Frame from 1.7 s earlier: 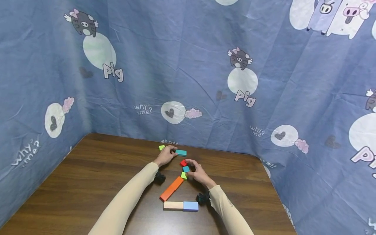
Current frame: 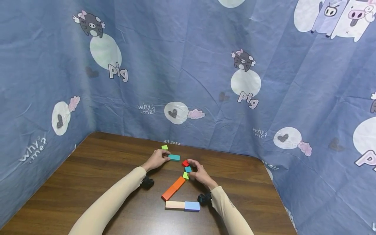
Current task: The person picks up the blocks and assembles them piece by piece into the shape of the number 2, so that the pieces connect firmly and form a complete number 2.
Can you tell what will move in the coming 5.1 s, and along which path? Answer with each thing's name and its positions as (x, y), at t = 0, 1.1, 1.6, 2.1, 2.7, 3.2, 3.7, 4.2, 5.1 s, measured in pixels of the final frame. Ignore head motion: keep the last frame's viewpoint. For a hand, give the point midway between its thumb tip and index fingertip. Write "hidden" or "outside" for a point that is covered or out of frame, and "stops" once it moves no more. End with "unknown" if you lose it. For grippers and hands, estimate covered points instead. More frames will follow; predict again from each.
left hand: (166, 156) (167, 158) (168, 159) (168, 158) (168, 158) (168, 158) (167, 158) (162, 158) (153, 152)

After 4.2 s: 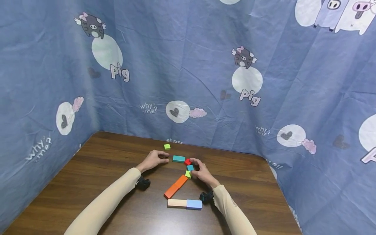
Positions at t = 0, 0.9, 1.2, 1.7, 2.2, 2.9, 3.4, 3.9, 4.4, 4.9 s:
lime green cube: (167, 147) (167, 147) (167, 147) (167, 147) (167, 147) (167, 148) (167, 150) (167, 154) (167, 157) (169, 157)
left hand: (164, 157) (155, 151) (156, 149) (158, 147) (160, 145) (160, 146) (160, 148) (160, 152) (161, 155) (162, 156)

